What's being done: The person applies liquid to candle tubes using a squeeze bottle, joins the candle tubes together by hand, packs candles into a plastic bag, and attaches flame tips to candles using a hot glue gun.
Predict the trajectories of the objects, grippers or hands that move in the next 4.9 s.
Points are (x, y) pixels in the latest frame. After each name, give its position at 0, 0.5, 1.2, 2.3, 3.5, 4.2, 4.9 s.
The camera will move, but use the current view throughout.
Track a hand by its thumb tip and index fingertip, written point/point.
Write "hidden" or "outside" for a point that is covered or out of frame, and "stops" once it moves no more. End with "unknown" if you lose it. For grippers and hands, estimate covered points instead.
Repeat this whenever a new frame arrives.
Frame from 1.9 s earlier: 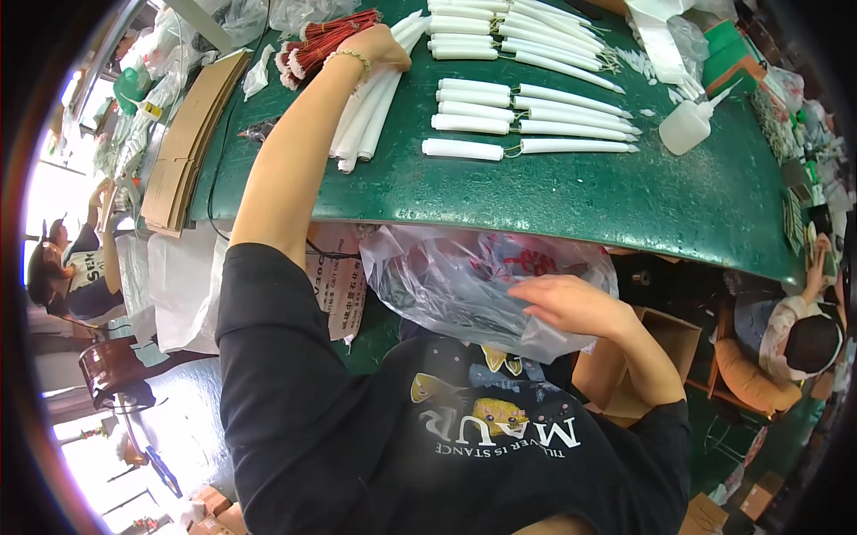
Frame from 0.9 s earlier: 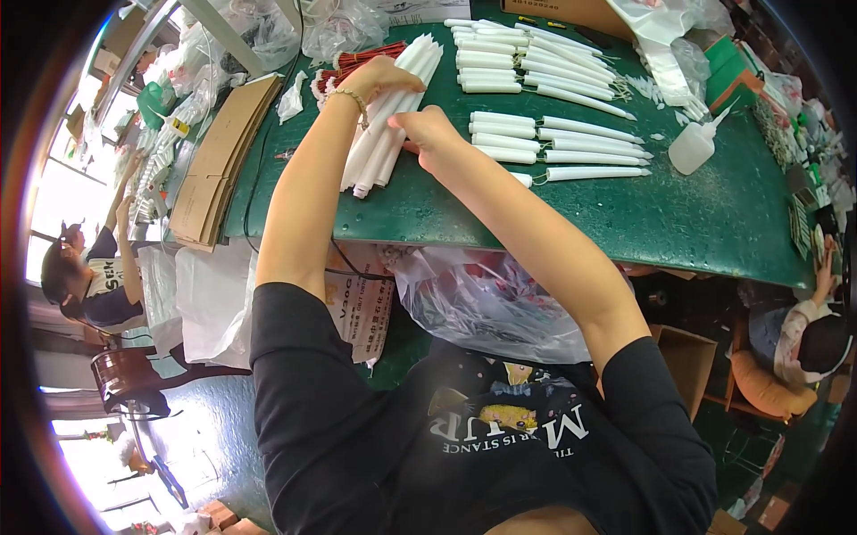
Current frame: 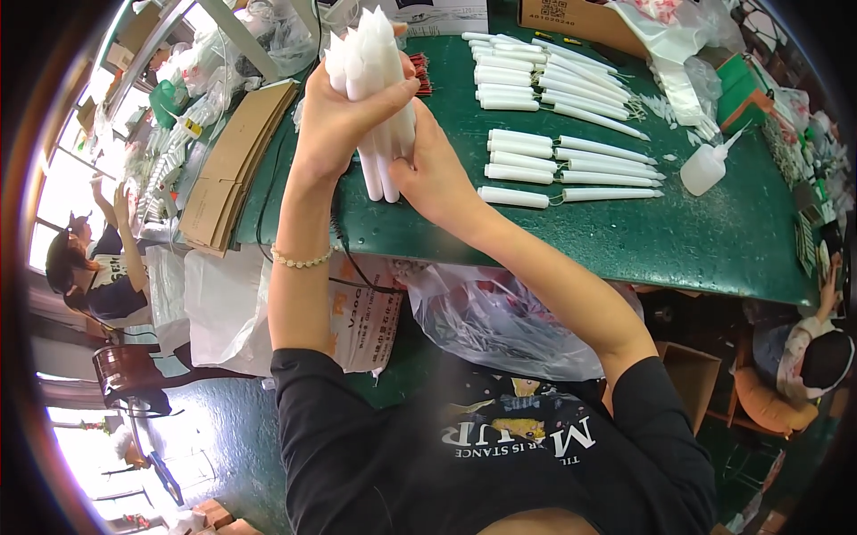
bundle of white candles: (375, 100) (322, 145) (557, 321) hidden hidden hidden hidden
clear plastic bag: (498, 321) (498, 321) (509, 299) (501, 304) hidden hidden hidden
black hot glue gun: (309, 162) (309, 162) (309, 162) (309, 162) (309, 162) (309, 162) (325, 178)
left hand: (413, 88)/(400, 33) (307, 115)/(281, 69) (571, 331)/(578, 305) unknown
right hand: (386, 159)/(401, 99) (449, 259)/(447, 185) (621, 292)/(620, 287) (568, 294)/(565, 270) (506, 258)/(506, 248) (509, 317)/(508, 303) (702, 186)/(729, 179)

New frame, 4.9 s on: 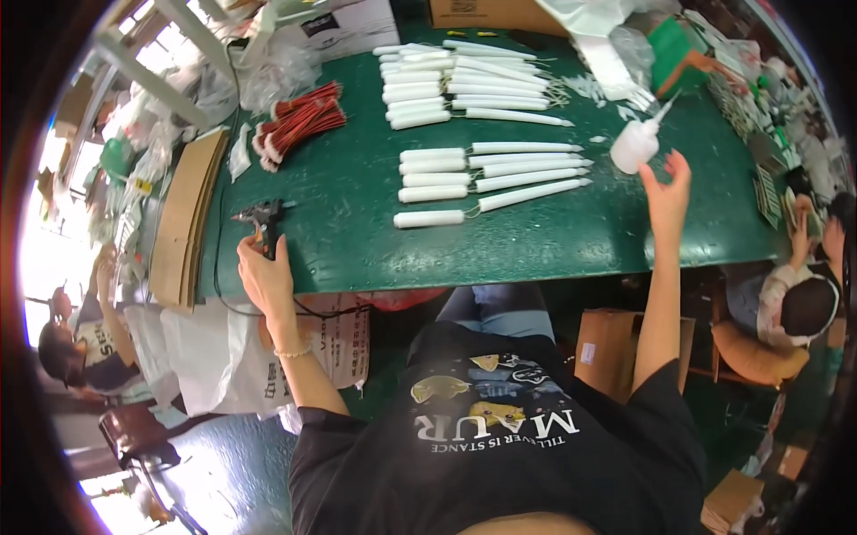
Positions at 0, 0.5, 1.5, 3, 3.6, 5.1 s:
black hot glue gun: (266, 221) (265, 222) (488, 198) (583, 101) (636, 129) (621, 156)
white squeeze bottle: (636, 144) (617, 101) (560, 47) stops
white taper candle with wired base: (485, 115) (485, 115) (485, 115) (523, 127) (534, 143) (534, 143)
white taper candle with wired base: (479, 104) (479, 104) (479, 104) (479, 104) (481, 109) (476, 126)
left hand: (279, 237)/(255, 239) (280, 253)/(262, 256) (480, 265)/(455, 263) (511, 130)/(509, 129) (548, 118)/(546, 113) (560, 120)/(553, 122)
right hand: (641, 162)/(672, 150) (603, 101)/(615, 89) (515, 288)/(498, 237) (569, 115)/(564, 117) (616, 136)/(612, 130) (608, 167)/(605, 170)

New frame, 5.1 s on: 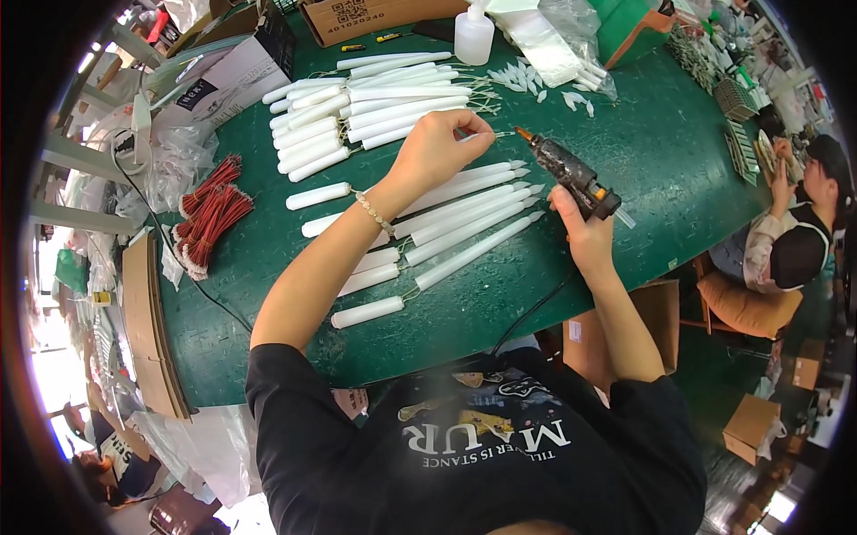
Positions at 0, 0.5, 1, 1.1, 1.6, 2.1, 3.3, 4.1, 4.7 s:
black hot glue gun: (573, 177) (568, 176) (571, 174) (578, 170) (637, 164) (631, 169) stops
translucent flame tip: (545, 145) (545, 145) (545, 145) (545, 145) (545, 145) (542, 138) (514, 150) (508, 157) (509, 155)
left hand: (489, 137)/(482, 138) (491, 136)/(483, 138) (491, 134)/(482, 137) (489, 138)/(482, 141) (484, 137)/(480, 138) (488, 145)/(485, 144) (490, 152)/(486, 151) stops
right hand: (558, 189)/(555, 188) (550, 185)/(548, 186) (553, 186)/(551, 186) (565, 175)/(561, 183) (646, 165)/(640, 206) (544, 139)/(555, 130) (523, 146)/(518, 143) (521, 154)/(518, 153) (523, 152)/(521, 151)

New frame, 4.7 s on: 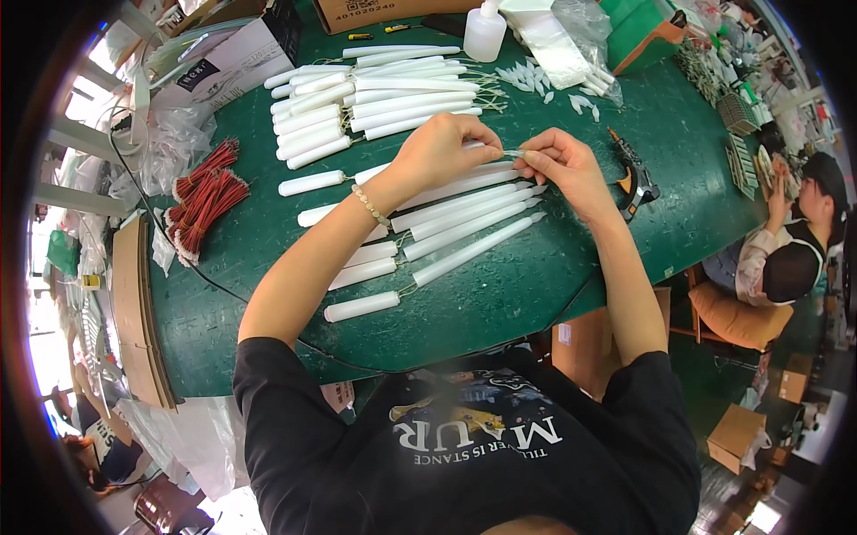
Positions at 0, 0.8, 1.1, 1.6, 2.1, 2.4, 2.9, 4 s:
white taper candle with wired base: (378, 171) (379, 164) (380, 167) (382, 170) (470, 145) (479, 147) stops
translucent flame tip: (514, 154) (513, 157) (512, 161) (511, 158) (512, 141) (504, 142) (503, 136) (508, 143)
left hand: (496, 155)/(494, 152) (496, 155)/(495, 152) (495, 158)/(494, 156) (494, 157)/(491, 152) (479, 151)/(484, 132) (486, 155)/(491, 142) (488, 150)/(484, 146) (493, 156)/(487, 150)
right hand: (528, 152)/(525, 150) (527, 154)/(523, 153) (522, 158)/(520, 156) (522, 155)/(518, 152) (523, 140)/(520, 137) (515, 140)/(512, 137) (514, 134)/(513, 133) (516, 142)/(513, 140)

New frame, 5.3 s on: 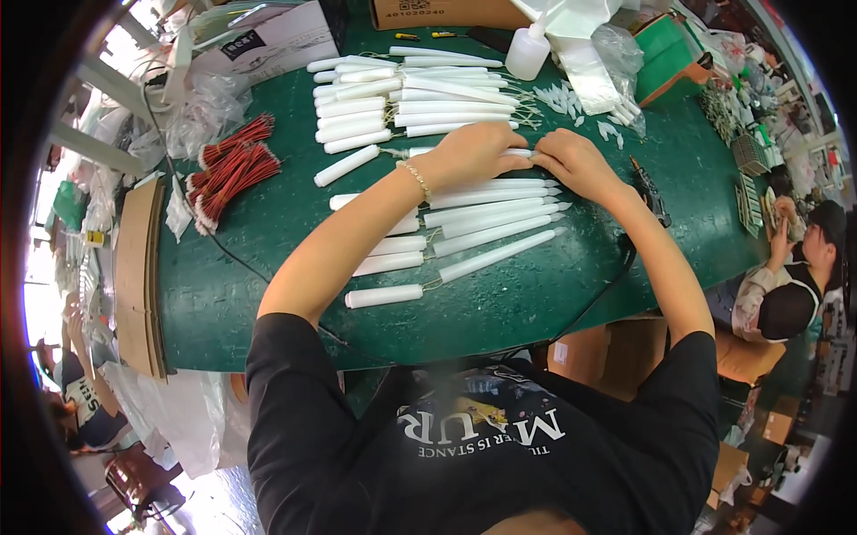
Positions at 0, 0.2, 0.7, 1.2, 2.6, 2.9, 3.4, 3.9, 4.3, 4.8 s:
white taper candle with wired base: (509, 154) (473, 150) (452, 173) (455, 183) (455, 175) stops
white taper candle with wired base: (431, 130) (431, 130) (431, 130) (431, 130) (435, 144) (433, 148) (433, 153) stops
white taper candle with wired base: (424, 119) (424, 119) (424, 119) (424, 119) (435, 131) (435, 129) (436, 138) stops
left hand: (523, 161)/(518, 147) (454, 141)/(448, 131) (368, 182)/(375, 174) (379, 194)/(385, 188) (380, 161)/(376, 135) (380, 163)/(378, 131) (378, 168)/(377, 149) (354, 124)/(353, 108) (355, 133)/(347, 120) (341, 128)/(330, 115)
right hand: (535, 158)/(544, 155) (540, 158)/(547, 149) (518, 175)/(515, 169) (529, 188)/(523, 183) (496, 117)/(497, 105) (506, 137)/(511, 126) (508, 141)/(498, 131) (490, 157)/(482, 128) stops

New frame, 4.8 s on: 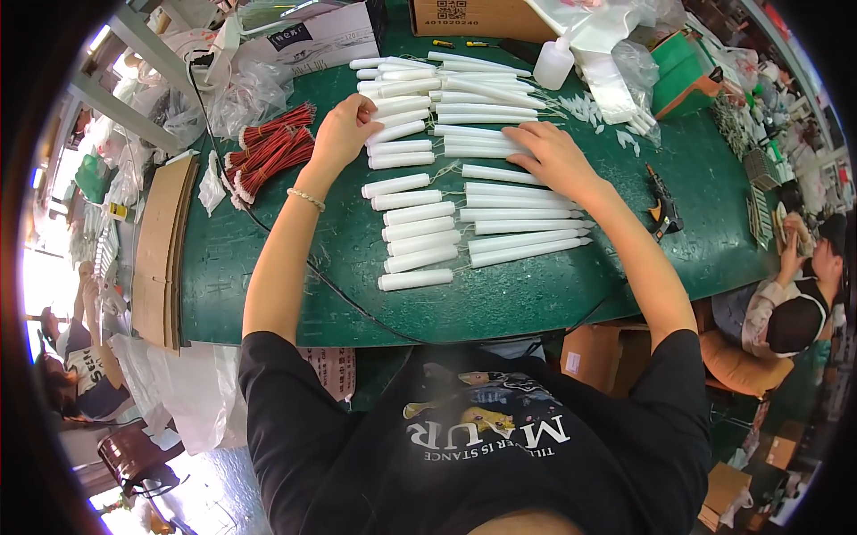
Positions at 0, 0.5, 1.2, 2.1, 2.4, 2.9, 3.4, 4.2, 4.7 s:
black hot glue gun: (664, 205) (664, 205) (664, 205) (664, 205) (660, 201) (670, 198) (643, 157) (641, 159) (664, 195)
white taper candle with wired base: (469, 151) (469, 152) (469, 154) (535, 166) (463, 162) (474, 164) (474, 163) stops
left hand: (380, 125)/(370, 111) (382, 127)/(369, 121) (384, 147)/(391, 136) (520, 159)/(521, 155) (543, 168)/(540, 164) (564, 169)/(565, 166) (575, 171)/(567, 167) stops
right hand: (516, 157)/(511, 131) (514, 158)/(509, 132) (514, 156)/(509, 129) (624, 171)/(628, 162) (649, 215)/(672, 219) (664, 216)/(670, 217) (614, 175)/(616, 173) (628, 181)/(629, 161) (661, 211)/(650, 188)

